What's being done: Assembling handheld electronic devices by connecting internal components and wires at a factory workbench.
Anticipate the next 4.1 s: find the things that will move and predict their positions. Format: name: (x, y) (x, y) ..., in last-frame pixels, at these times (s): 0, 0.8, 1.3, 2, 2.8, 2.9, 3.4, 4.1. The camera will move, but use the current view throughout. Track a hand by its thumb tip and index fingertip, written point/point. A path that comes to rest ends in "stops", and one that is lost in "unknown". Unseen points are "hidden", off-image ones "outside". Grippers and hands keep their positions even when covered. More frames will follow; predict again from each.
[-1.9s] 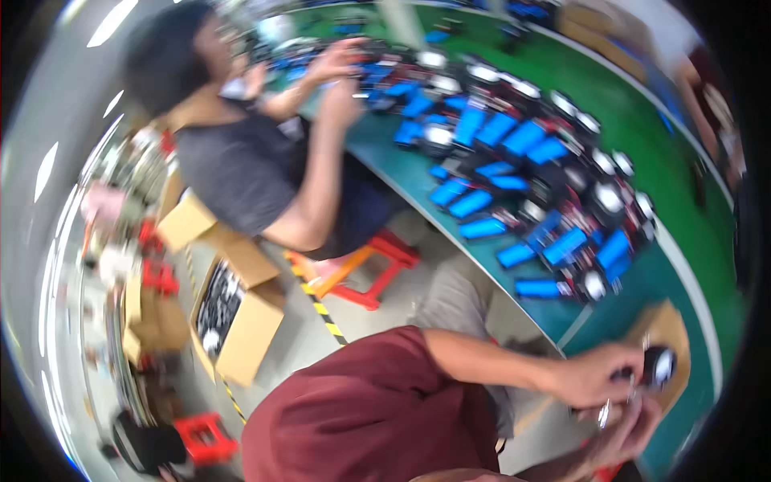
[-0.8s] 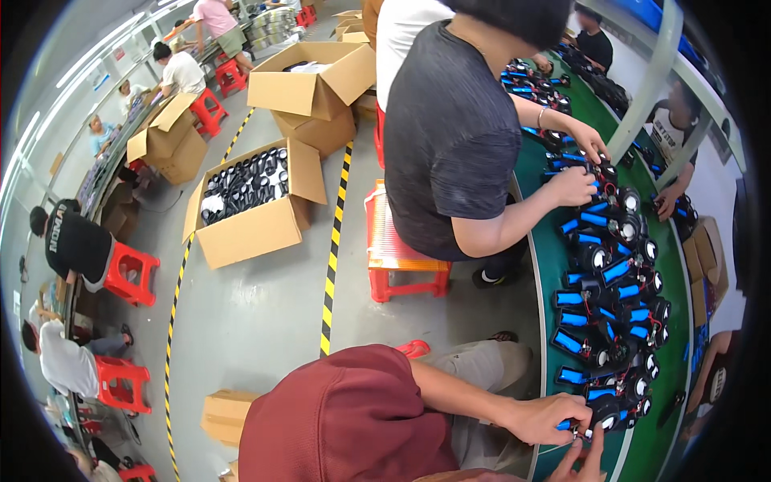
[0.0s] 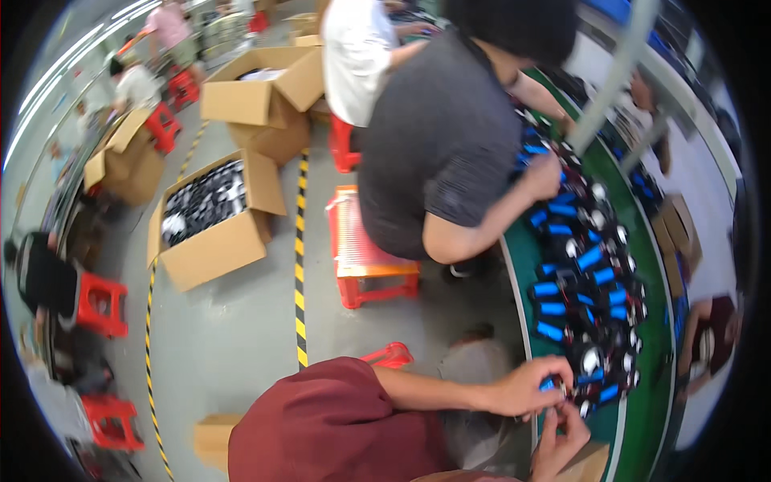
black handheld fan assembly with blue battery: (569, 376) (431, 206) (442, 206) (543, 132) (480, 98) (475, 92) (418, 47) (418, 47)
black handheld fan assembly with blue battery: hidden (525, 146) (525, 146) (525, 146) (525, 146) (525, 146) (525, 146) (521, 182)
left hand: (560, 394)/(567, 385) (438, 221)/(448, 206) (450, 248)/(465, 240) (405, 305)/(420, 301) (365, 352)/(370, 350) (370, 358)/(373, 355) (360, 323)/(363, 317) (419, 275)/(421, 271)
right hand: (553, 409)/(558, 403) (461, 264)/(475, 212) (434, 288)/(455, 233) (530, 185)/(548, 173) (485, 124)/(503, 122) (477, 118)/(495, 116) (459, 61)/(483, 63) (514, 180)/(532, 173)

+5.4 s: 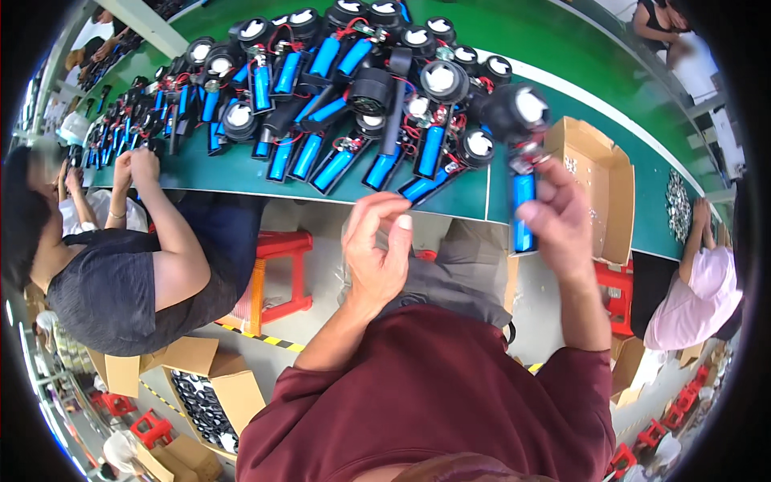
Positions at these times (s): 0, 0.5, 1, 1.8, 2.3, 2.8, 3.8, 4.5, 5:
black handheld fan assembly with blue battery: (522, 163) (421, 182) (422, 180) (417, 186) (406, 191) (453, 182) (459, 199) (445, 191) (451, 188)
left hand: (405, 218)/(404, 202) (436, 204)/(439, 178) (436, 204)/(432, 176) (433, 194)/(431, 175) (398, 194)/(395, 171) (413, 186)/(389, 144) (442, 211)/(431, 195) (454, 207)/(447, 187) (452, 204)/(450, 184)
right hand: (516, 207)/(521, 159) (458, 224)/(464, 182) (458, 202)/(462, 182) (466, 191)/(479, 154) (429, 210)/(444, 191) (439, 206)/(453, 191) (473, 212)/(478, 184) (463, 207)/(460, 193) (467, 205)/(463, 192)

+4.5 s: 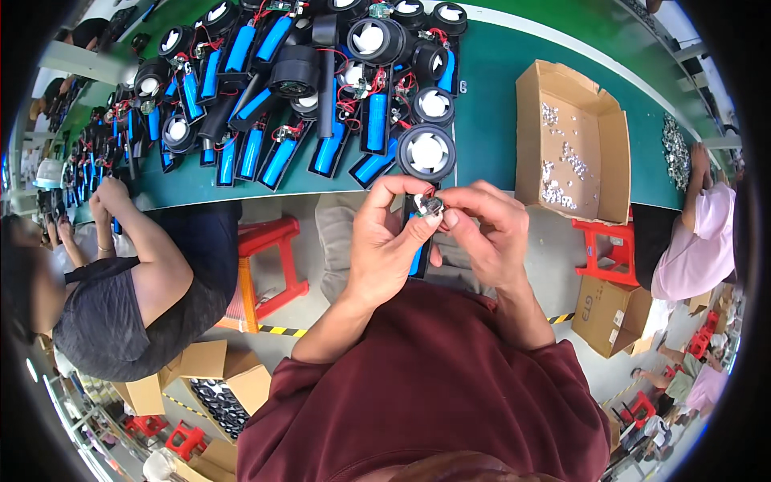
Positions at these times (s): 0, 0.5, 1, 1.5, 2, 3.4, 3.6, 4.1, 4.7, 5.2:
black handheld fan assembly with blue battery: (422, 199) (423, 196) (442, 204) (465, 198) (476, 206) (493, 192) (486, 190) (483, 185) (470, 189) (487, 189)
left hand: (435, 212)/(428, 193) (434, 210)/(431, 189) (446, 216)/(444, 200) (466, 204)/(461, 193) (480, 210)/(475, 196) (495, 204)/(498, 183) (494, 201)/(492, 177) (494, 199)/(490, 176) (482, 207)/(478, 187) (493, 212)/(492, 185)
right hand: (446, 212)/(442, 198) (450, 209)/(444, 197) (557, 165)/(555, 154) (537, 161)/(539, 160) (539, 165)/(545, 166) (512, 221)/(513, 211) (506, 215)/(511, 209) (535, 203)/(529, 193) (528, 208)/(536, 202) (525, 223)/(532, 219)

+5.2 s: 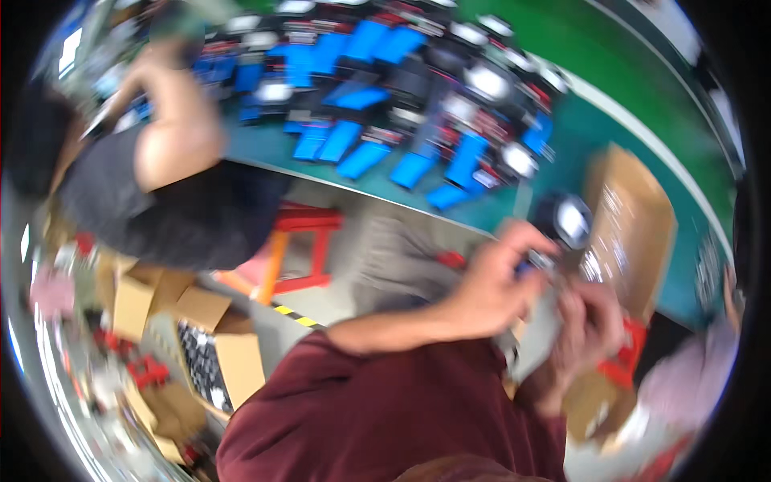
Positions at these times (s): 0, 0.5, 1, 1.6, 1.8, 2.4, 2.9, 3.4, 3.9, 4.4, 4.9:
black handheld fan assembly with blue battery: (542, 251) (534, 236) (533, 240) (529, 235) (526, 239) (530, 247) (519, 244) (529, 255) (528, 256) (530, 255) (535, 260)
left hand: (540, 273)/(547, 249) (543, 249)/(542, 229) (542, 250)/(542, 230) (539, 245)/(537, 227) (538, 251)/(536, 236) (537, 254)/(538, 237) (525, 266)/(530, 247) (534, 279)/(539, 260) (532, 273)/(533, 263) (535, 279)/(539, 261) (533, 282)/(542, 264)
right hand: (563, 291)/(570, 290) (540, 270)/(544, 268) (542, 269)/(547, 267) (535, 270)/(542, 264) (532, 276)/(541, 272) (532, 284)/(538, 280) (552, 270)/(559, 269) (548, 279)/(556, 277) (550, 279)/(558, 277) (552, 279)/(563, 280) (556, 283)/(566, 285)

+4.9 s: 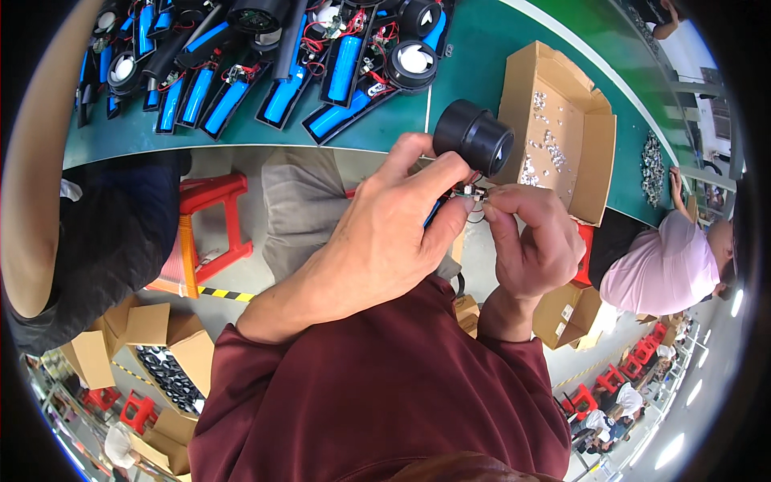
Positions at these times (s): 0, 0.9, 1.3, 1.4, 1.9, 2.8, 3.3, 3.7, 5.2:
black handheld fan assembly with blue battery: (453, 176) (455, 172) (486, 146) (502, 140) (561, 133) (553, 144) (533, 144) (525, 137) (525, 148)
tiny silver switch cap: (484, 198) (484, 199) (512, 165) (530, 163) (580, 174) (568, 177) (550, 171) (549, 162) (546, 175)
left hand: (457, 204)/(463, 180) (444, 202)/(456, 176) (488, 168)/(483, 151) (506, 162)/(502, 146) (563, 184)/(561, 158) (552, 183)/(553, 162) (529, 170)/(533, 153) (528, 164)/(522, 155) (526, 172)/(527, 159)
right hand: (487, 199)/(502, 200) (491, 196)/(498, 195) (520, 171)/(527, 162) (534, 168)/(542, 160) (581, 176)/(585, 172) (574, 179)/(582, 181) (567, 175)/(569, 172) (558, 166)/(564, 164) (560, 182)/(565, 179)

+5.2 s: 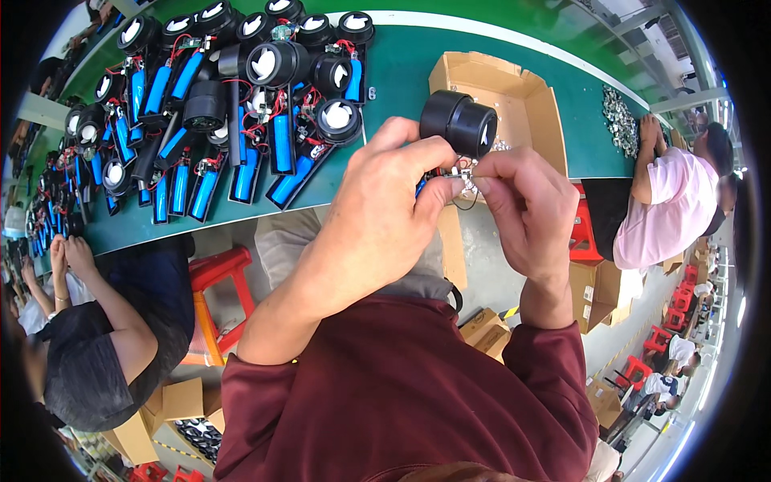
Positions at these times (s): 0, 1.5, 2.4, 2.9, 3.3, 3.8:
black handheld fan assembly with blue battery: (441, 159) (439, 164) (452, 163) (434, 167) (433, 174) (429, 178)
tiny silver switch cap: (470, 176) (471, 173) (481, 176) (461, 173) (452, 181) (455, 191)
left hand: (450, 180)/(446, 168) (452, 181)/(445, 183) (464, 184)/(455, 180) (447, 179)/(440, 180) (435, 177)/(445, 181) (444, 192)/(448, 179)
right hand: (487, 177)/(487, 173) (481, 176)/(482, 167) (488, 175)/(491, 170) (471, 174)/(472, 168) (465, 180)/(464, 168) (451, 196)/(462, 177)

